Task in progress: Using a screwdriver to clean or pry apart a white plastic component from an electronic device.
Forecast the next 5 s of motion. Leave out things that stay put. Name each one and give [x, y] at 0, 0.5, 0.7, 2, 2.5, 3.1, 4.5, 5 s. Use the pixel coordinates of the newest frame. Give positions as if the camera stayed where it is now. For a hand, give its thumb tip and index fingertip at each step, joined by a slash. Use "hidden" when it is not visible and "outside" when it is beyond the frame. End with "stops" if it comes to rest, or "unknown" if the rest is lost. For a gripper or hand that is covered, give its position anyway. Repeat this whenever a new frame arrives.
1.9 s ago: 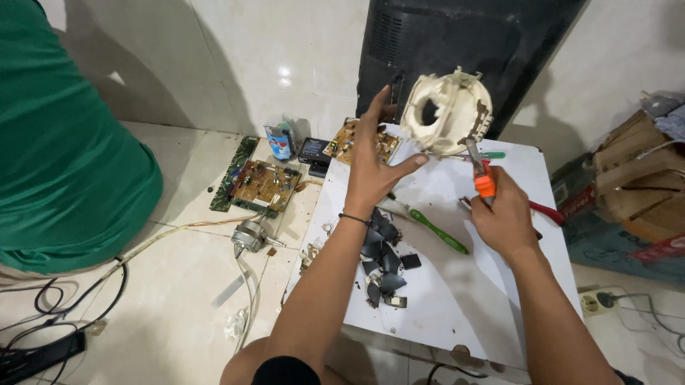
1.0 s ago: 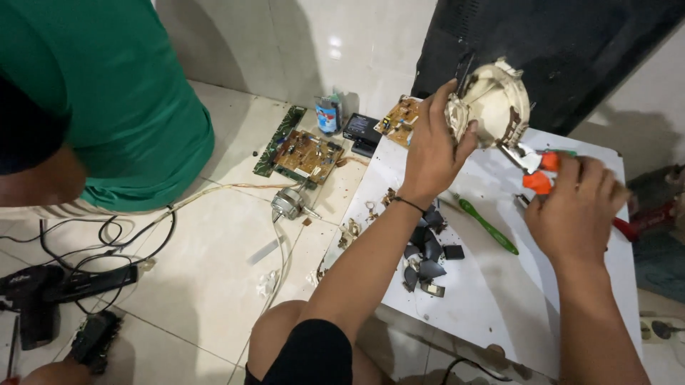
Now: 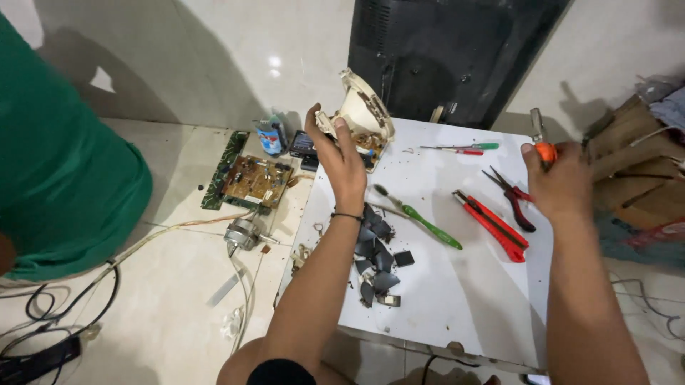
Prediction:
white plastic cone-shaped housing: [362, 109] [352, 106] [351, 104] [394, 144] [397, 150] [395, 148] [436, 135] [416, 129]
orange-handled pliers: [544, 145] [516, 142] [503, 144] [522, 151] stops
small red-handled screwdriver: [458, 151] [458, 151] [458, 151] [435, 152] [415, 186] [422, 172] [448, 151] [441, 155]
left hand: [339, 123]/[319, 106] [331, 122]/[309, 108] [330, 121]/[309, 106] [369, 129]/[375, 103] [373, 118]/[385, 107] [368, 113]/[382, 102] [407, 118]/[408, 90] [399, 108]/[373, 94]
right hand: [530, 149]/[556, 155] [506, 151]/[528, 135] [497, 151]/[511, 130] [451, 170]/[444, 151] [433, 187]/[421, 189] [433, 183]/[425, 184] [452, 155]/[447, 163] [453, 167]/[449, 173]

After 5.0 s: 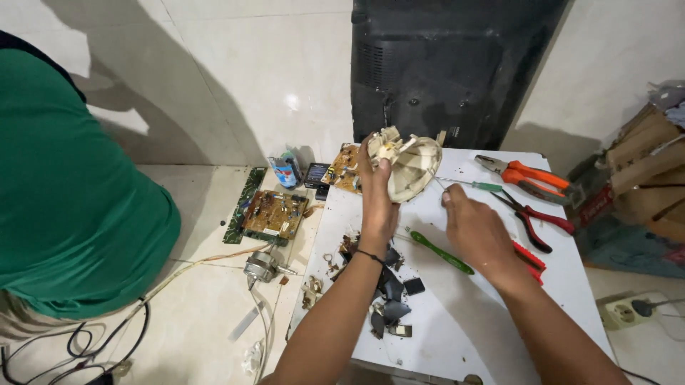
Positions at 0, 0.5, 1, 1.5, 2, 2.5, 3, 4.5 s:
small red-handled screwdriver: [441, 186] [426, 200] [432, 193] [429, 195] [426, 197] [433, 193] [420, 204] [426, 194]
left hand: [387, 150]/[368, 135] [384, 153]/[368, 134] [371, 146]/[359, 131] [377, 155]/[367, 139] [384, 156]/[369, 139] [384, 156]/[365, 138] [381, 155]/[369, 137] [381, 161]/[370, 140]
right hand: [450, 199]/[448, 204] [435, 211]/[433, 222] [442, 202]/[443, 215] [435, 210]/[437, 216] [436, 211]/[436, 215] [442, 204]/[443, 211] [429, 216]/[431, 223] [431, 209]/[430, 213]

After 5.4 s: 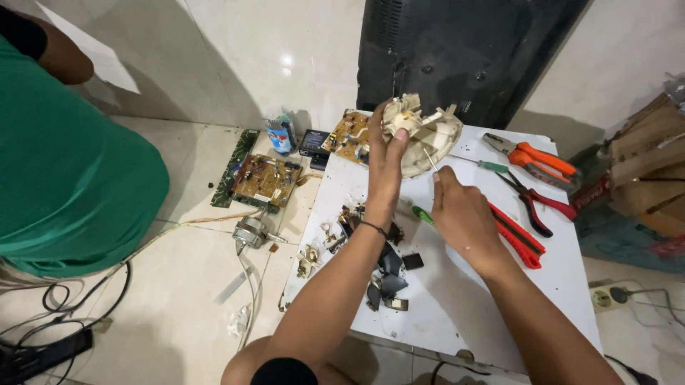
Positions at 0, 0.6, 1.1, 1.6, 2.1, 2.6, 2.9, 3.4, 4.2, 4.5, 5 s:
small red-handled screwdriver: [432, 164] [427, 172] [424, 176] [422, 180] [424, 178] [425, 177] [427, 176] [430, 174] [437, 172] [435, 173] [444, 166]
left hand: [403, 126]/[382, 102] [402, 127]/[385, 102] [418, 131]/[398, 103] [422, 133]/[400, 103] [418, 132]/[397, 104] [421, 133]/[399, 104] [413, 129]/[395, 103] [409, 126]/[390, 104] [397, 119]/[380, 104] stops
right hand: [436, 179]/[437, 190] [436, 185]/[432, 182] [449, 186]/[447, 182] [420, 191]/[423, 200] [443, 184]/[444, 193] [443, 192]/[440, 191] [435, 197]/[433, 195] [440, 186]/[443, 183] [449, 185]/[449, 185] [444, 186]/[446, 190] [452, 179]/[455, 181]

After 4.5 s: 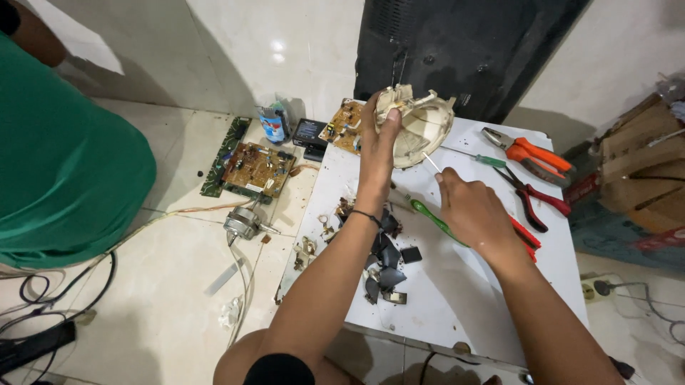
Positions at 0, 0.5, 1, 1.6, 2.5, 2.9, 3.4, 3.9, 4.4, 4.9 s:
white plastic cone-shaped housing: [417, 127] [417, 125] [419, 123] [423, 132] [438, 135] [446, 139] [455, 142] [420, 121] [431, 124] [416, 119]
small red-handled screwdriver: [435, 166] [444, 158] [418, 172] [430, 168] [447, 161] [447, 159] [447, 155] [447, 151] [430, 143] [473, 158]
left hand: [398, 106]/[378, 90] [402, 107]/[378, 88] [395, 112]/[374, 89] [411, 128]/[389, 96] [421, 144]/[410, 91] [427, 156]/[419, 100] [440, 160]/[440, 99] [405, 132]/[389, 81] [415, 144]/[405, 90] [402, 127]/[375, 94]
right hand: [444, 179]/[444, 183] [452, 171]/[454, 174] [432, 197]/[426, 195] [463, 169]/[464, 163] [449, 176]/[450, 184] [451, 172]/[452, 184] [445, 186]/[444, 191] [456, 173]/[448, 160] [443, 178]/[433, 148] [468, 161]/[478, 143]

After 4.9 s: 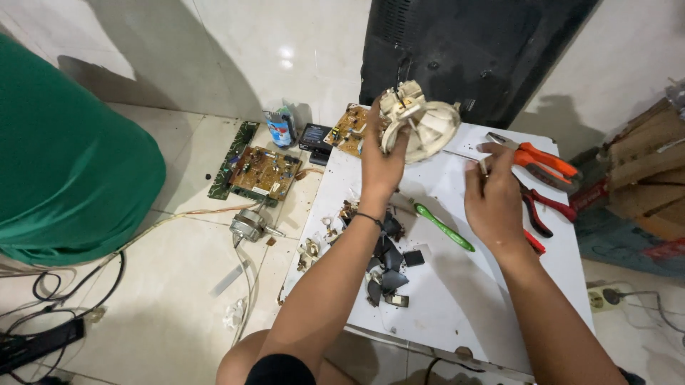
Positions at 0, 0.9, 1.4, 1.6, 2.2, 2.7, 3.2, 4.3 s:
white plastic cone-shaped housing: [421, 123] [457, 162] [463, 155] [463, 154] [469, 156] [469, 159] [463, 157] [449, 148]
small red-handled screwdriver: [477, 161] hidden hidden hidden hidden hidden hidden [450, 150]
left hand: [406, 130]/[380, 97] [446, 161]/[447, 119] [438, 145]/[455, 106] [440, 139]/[458, 110] [457, 156]/[471, 122] [456, 153]/[470, 120] [432, 156]/[458, 118] [431, 143]/[422, 110]
right hand: [472, 165]/[483, 147] [459, 175]/[469, 120] [463, 176]/[479, 134] [475, 167]/[532, 119] [467, 170]/[503, 128] [472, 174]/[508, 121] [484, 187]/[500, 127] [458, 170]/[451, 149]

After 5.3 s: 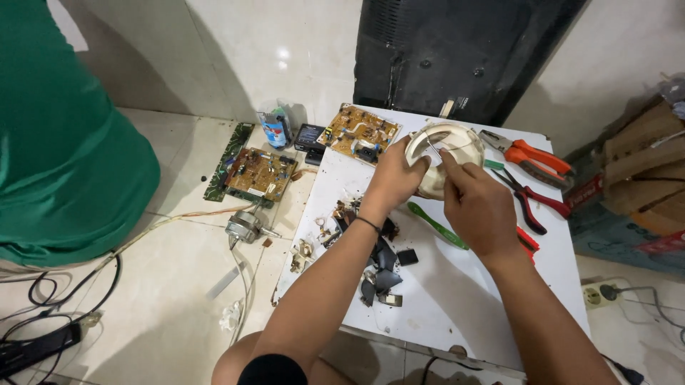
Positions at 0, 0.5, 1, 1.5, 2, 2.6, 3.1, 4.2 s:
white plastic cone-shaped housing: [445, 156] [445, 155] [411, 130] [392, 121] [404, 126] [416, 122] [413, 122] [430, 131]
small red-handled screwdriver: [437, 151] [436, 150] [461, 152] [453, 184] [446, 210] [446, 210] [446, 210] hidden
small green-handled screwdriver: [488, 164] [488, 164] [488, 164] [488, 164] [488, 164] [453, 154] [427, 147] hidden
left hand: [427, 159]/[422, 147] [428, 156]/[425, 141] [393, 129]/[381, 109] [376, 127]/[358, 107] [387, 132]/[373, 108] [402, 129]/[397, 91] [394, 136]/[398, 89] [408, 152]/[432, 104]
right hand: [450, 174]/[440, 151] [442, 172]/[436, 152] [465, 163]/[446, 162] [460, 181]/[457, 173] [484, 174]/[479, 152] [489, 164]/[495, 154] [452, 175]/[438, 152] [446, 184]/[434, 158]

